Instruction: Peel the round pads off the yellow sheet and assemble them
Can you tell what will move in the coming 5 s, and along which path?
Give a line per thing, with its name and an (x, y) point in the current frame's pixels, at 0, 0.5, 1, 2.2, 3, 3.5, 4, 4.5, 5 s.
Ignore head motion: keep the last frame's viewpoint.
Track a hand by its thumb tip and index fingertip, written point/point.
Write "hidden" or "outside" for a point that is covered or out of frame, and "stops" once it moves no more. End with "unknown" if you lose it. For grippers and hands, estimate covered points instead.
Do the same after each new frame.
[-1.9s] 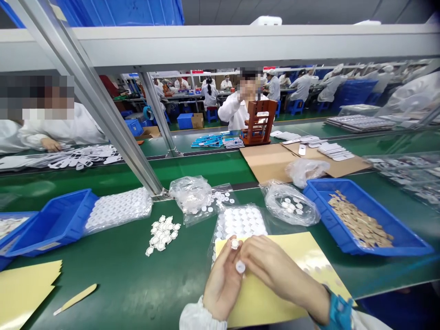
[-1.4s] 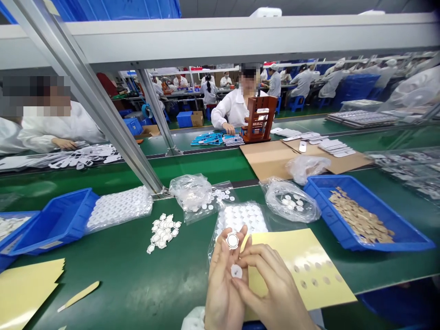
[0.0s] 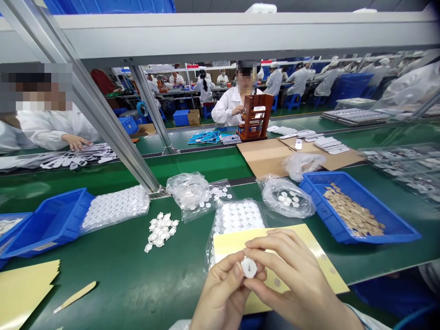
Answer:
white round plastic housing: (247, 266) (246, 262) (248, 246) hidden hidden hidden hidden hidden hidden
white round cap with dark mark: (250, 268) (247, 261) (248, 244) hidden hidden hidden hidden hidden hidden
white round plastic housing: hidden hidden hidden (253, 267) (247, 251) (248, 252) (200, 243) (147, 208) hidden
tan round adhesive pad: hidden hidden hidden hidden hidden (253, 245) (252, 233) stops
left hand: (246, 264)/(254, 254) (255, 262)/(256, 250) (233, 251)/(239, 244) (253, 261)/(249, 263) (245, 249)/(249, 245) (246, 248)/(250, 245) (198, 241)/(200, 238) (139, 203)/(144, 201) (163, 184)/(164, 182)
right hand: (254, 265)/(247, 261) (256, 261)/(244, 257) (254, 246)/(252, 234) (277, 256)/(274, 255) (275, 261)/(280, 268) (256, 244)/(256, 250) (255, 250)/(255, 238) stops

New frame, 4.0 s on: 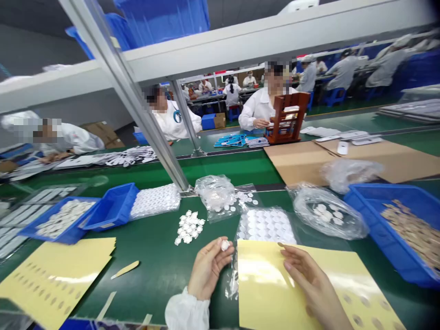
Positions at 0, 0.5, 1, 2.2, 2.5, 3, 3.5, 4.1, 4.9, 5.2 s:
white round plastic housing: (225, 245) (179, 204) hidden (262, 266) (272, 268) (272, 268) (273, 268) (273, 268) (282, 279) (283, 280)
tan round adhesive pad: (280, 245) (278, 248) (278, 246) (275, 253) (273, 256) (276, 265) (273, 267) (273, 268) (283, 280) (284, 281)
left hand: (223, 242)/(225, 240) (173, 199)/(177, 198) (193, 184)/(194, 182) (257, 264)/(254, 269) (269, 259)/(278, 265) (270, 264)/(273, 258) (272, 262)/(278, 259) (272, 262)/(278, 258) (284, 277)/(289, 275) (284, 280)/(282, 266)
right hand: (285, 264)/(284, 251) (284, 264)/(281, 253) (283, 260)/(282, 250) (267, 273)/(267, 256) (284, 273)/(279, 262) (281, 266)/(282, 275) (277, 263)/(278, 272) (277, 263)/(278, 272) (282, 269)/(269, 267) (293, 274)/(286, 269)

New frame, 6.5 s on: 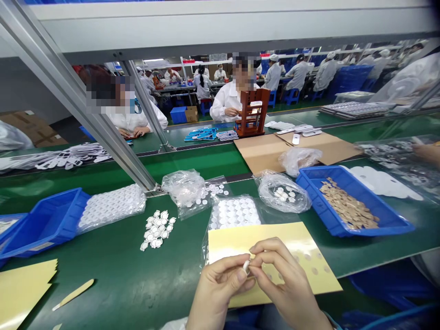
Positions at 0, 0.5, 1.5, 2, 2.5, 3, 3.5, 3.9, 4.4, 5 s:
yellow backing sheet with round pads: (270, 263) (270, 263) (259, 254) (260, 256) (255, 260) stops
white round plastic housing: (246, 267) (237, 248) (239, 243) (240, 245) (236, 246) (233, 246) (222, 235) (229, 249) (235, 258) (237, 251)
white round cap with dark mark: hidden hidden hidden hidden hidden hidden (224, 268) (239, 265) (238, 260) (240, 254)
left hand: (250, 269)/(250, 258) (234, 246)/(236, 239) (239, 240)/(240, 235) (239, 242)/(240, 238) (234, 244)/(236, 240) (229, 244)/(231, 239) (217, 234)/(220, 226) (222, 245)/(226, 235) (232, 257)/(238, 246) (237, 247)/(244, 242)
right hand: (256, 264)/(255, 270) (332, 222)/(332, 219) (258, 267)/(257, 270) (261, 246)/(259, 248) (235, 219)/(236, 218) (237, 212)/(235, 218) (226, 267)/(226, 264) (242, 264)/(239, 263) (244, 259)/(239, 259) (242, 253)/(239, 251)

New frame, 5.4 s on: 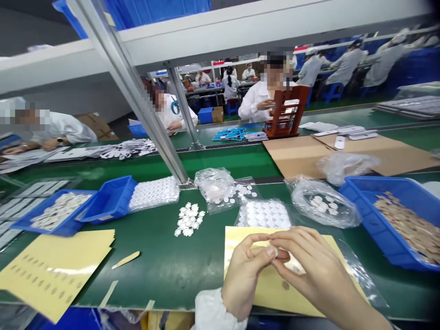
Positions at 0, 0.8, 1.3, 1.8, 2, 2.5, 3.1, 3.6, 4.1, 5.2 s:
white round plastic housing: hidden hidden (267, 241) (279, 257) (273, 251) (270, 249) (270, 252) (272, 253) (273, 254) (284, 264)
tan round adhesive pad: hidden hidden hidden hidden hidden hidden (279, 248) (274, 251) (273, 254) (285, 264)
left hand: (272, 244)/(273, 239) (207, 208)/(205, 209) (268, 238)/(263, 241) (282, 258)/(282, 246) (276, 256)/(274, 242) (268, 249)/(269, 242) (270, 252)/(272, 244) (272, 253)/(274, 242) (273, 254)/(275, 244) (285, 262)/(285, 251)
right hand: (277, 251)/(273, 244) (313, 216)/(316, 208) (272, 243)/(267, 238) (282, 252)/(272, 245) (291, 262)/(288, 260) (291, 281)/(291, 286) (286, 253)/(286, 260) (276, 249)/(279, 257) (276, 250)/(279, 257) (285, 256)/(274, 245)

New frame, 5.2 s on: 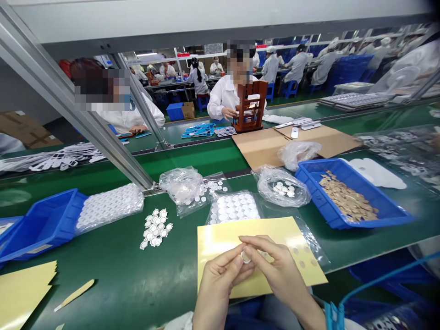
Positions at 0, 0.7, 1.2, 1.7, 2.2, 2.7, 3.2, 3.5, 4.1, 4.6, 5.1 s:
white round plastic housing: (245, 257) (241, 256) (243, 262) (245, 264) (247, 266) (247, 263) (229, 244) (230, 243) (225, 243) (209, 230) (222, 251)
white round cap with dark mark: hidden hidden hidden hidden hidden hidden hidden hidden (220, 192) (215, 262) (228, 262)
left hand: (244, 256)/(247, 244) (240, 259)/(241, 243) (245, 265)/(246, 252) (248, 269)/(248, 254) (248, 271)/(248, 256) (244, 261)/(246, 250) (225, 242)/(228, 236) (227, 243)/(229, 237) (221, 241)/(223, 234) (206, 233)/(206, 221) (214, 251)/(220, 237)
right hand: (246, 249)/(237, 239) (245, 261)/(240, 240) (253, 259)/(250, 263) (256, 260)/(253, 265) (256, 262)/(256, 271) (258, 266)/(256, 276) unknown

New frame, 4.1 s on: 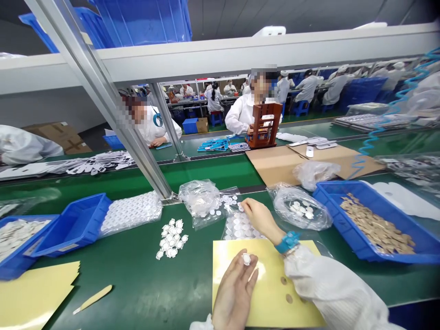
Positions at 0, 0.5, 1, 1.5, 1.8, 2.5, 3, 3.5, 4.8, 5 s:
white round plastic housing: (246, 259) (235, 244) (254, 266) (261, 272) (261, 271) (260, 265) (256, 260) hidden hidden hidden
white round cap with dark mark: (240, 206) (242, 277) (263, 277) (265, 275) (264, 274) (261, 265) (257, 259) hidden hidden hidden
left hand: (242, 256)/(243, 250) (231, 246)/(232, 234) (247, 264)/(250, 251) (255, 275)/(258, 260) (257, 275)/(260, 259) (265, 265)/(266, 259) (262, 258)/(260, 250) (185, 240)/(188, 240) (276, 259)/(276, 266) (275, 258)/(275, 269)
right hand: (240, 208)/(241, 210) (247, 283)/(244, 274) (270, 272)/(267, 273) (274, 271)/(269, 274) (276, 271)/(269, 273) (270, 268)/(262, 265) (264, 264)/(258, 260) (304, 210)/(308, 206) (275, 256)/(273, 252) (274, 260)/(275, 260)

